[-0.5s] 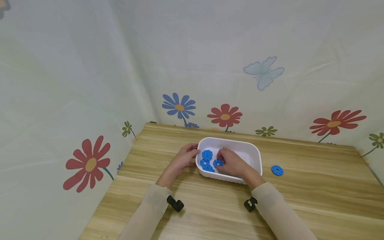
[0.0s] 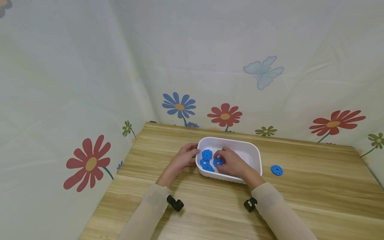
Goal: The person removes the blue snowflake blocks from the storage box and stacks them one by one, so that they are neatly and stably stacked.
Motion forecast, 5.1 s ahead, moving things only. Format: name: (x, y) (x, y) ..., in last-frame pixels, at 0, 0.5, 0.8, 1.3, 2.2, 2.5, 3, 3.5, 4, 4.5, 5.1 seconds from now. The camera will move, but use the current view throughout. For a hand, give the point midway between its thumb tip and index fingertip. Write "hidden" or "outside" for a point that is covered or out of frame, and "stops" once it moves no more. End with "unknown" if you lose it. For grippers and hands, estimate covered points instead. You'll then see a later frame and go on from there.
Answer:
blue snowflake block: (218, 162) (219, 161) (219, 160) (219, 161) (234, 152) (252, 152) (274, 159) (279, 168) stops
right hand: (210, 163) (211, 162) (212, 161) (211, 161) (228, 152) (245, 151) (266, 157) (271, 165) (270, 167) stops

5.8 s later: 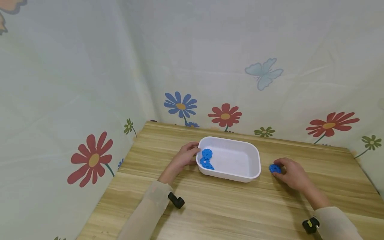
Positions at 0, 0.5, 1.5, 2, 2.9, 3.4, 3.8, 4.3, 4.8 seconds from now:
right hand: (267, 167) (267, 167) (229, 154) (207, 148) (202, 153) stops

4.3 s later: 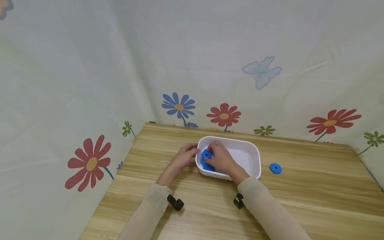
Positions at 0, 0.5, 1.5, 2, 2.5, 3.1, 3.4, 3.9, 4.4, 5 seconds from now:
blue snowflake block: (207, 155) (207, 155) (211, 154) (231, 147) (256, 146) (275, 159) (280, 166) (278, 166) stops
right hand: (202, 155) (201, 154) (205, 153) (226, 148) (249, 146) (267, 159) (271, 165) (270, 164) stops

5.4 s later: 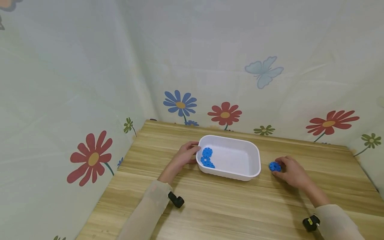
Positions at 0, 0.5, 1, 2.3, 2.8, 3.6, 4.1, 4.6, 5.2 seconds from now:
right hand: (268, 166) (268, 166) (268, 166) (217, 160) (203, 161) stops

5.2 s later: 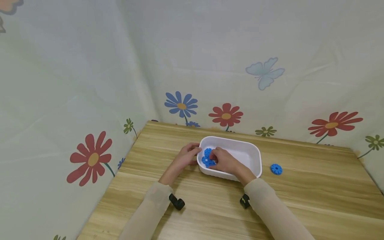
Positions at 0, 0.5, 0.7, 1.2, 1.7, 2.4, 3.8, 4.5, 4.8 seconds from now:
blue snowflake block: (211, 163) (212, 162) (212, 159) (227, 149) (252, 150) (276, 161) (277, 167) stops
right hand: (205, 163) (205, 161) (205, 158) (220, 149) (244, 150) (267, 159) (268, 166) stops

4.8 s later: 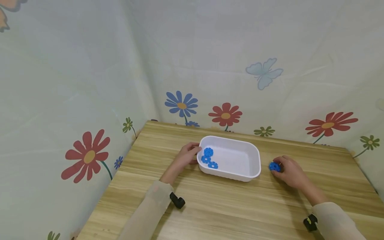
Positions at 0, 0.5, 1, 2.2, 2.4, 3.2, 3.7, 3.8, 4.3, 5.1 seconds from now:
right hand: (266, 166) (266, 165) (266, 166) (221, 148) (213, 146) (203, 148) (204, 151) stops

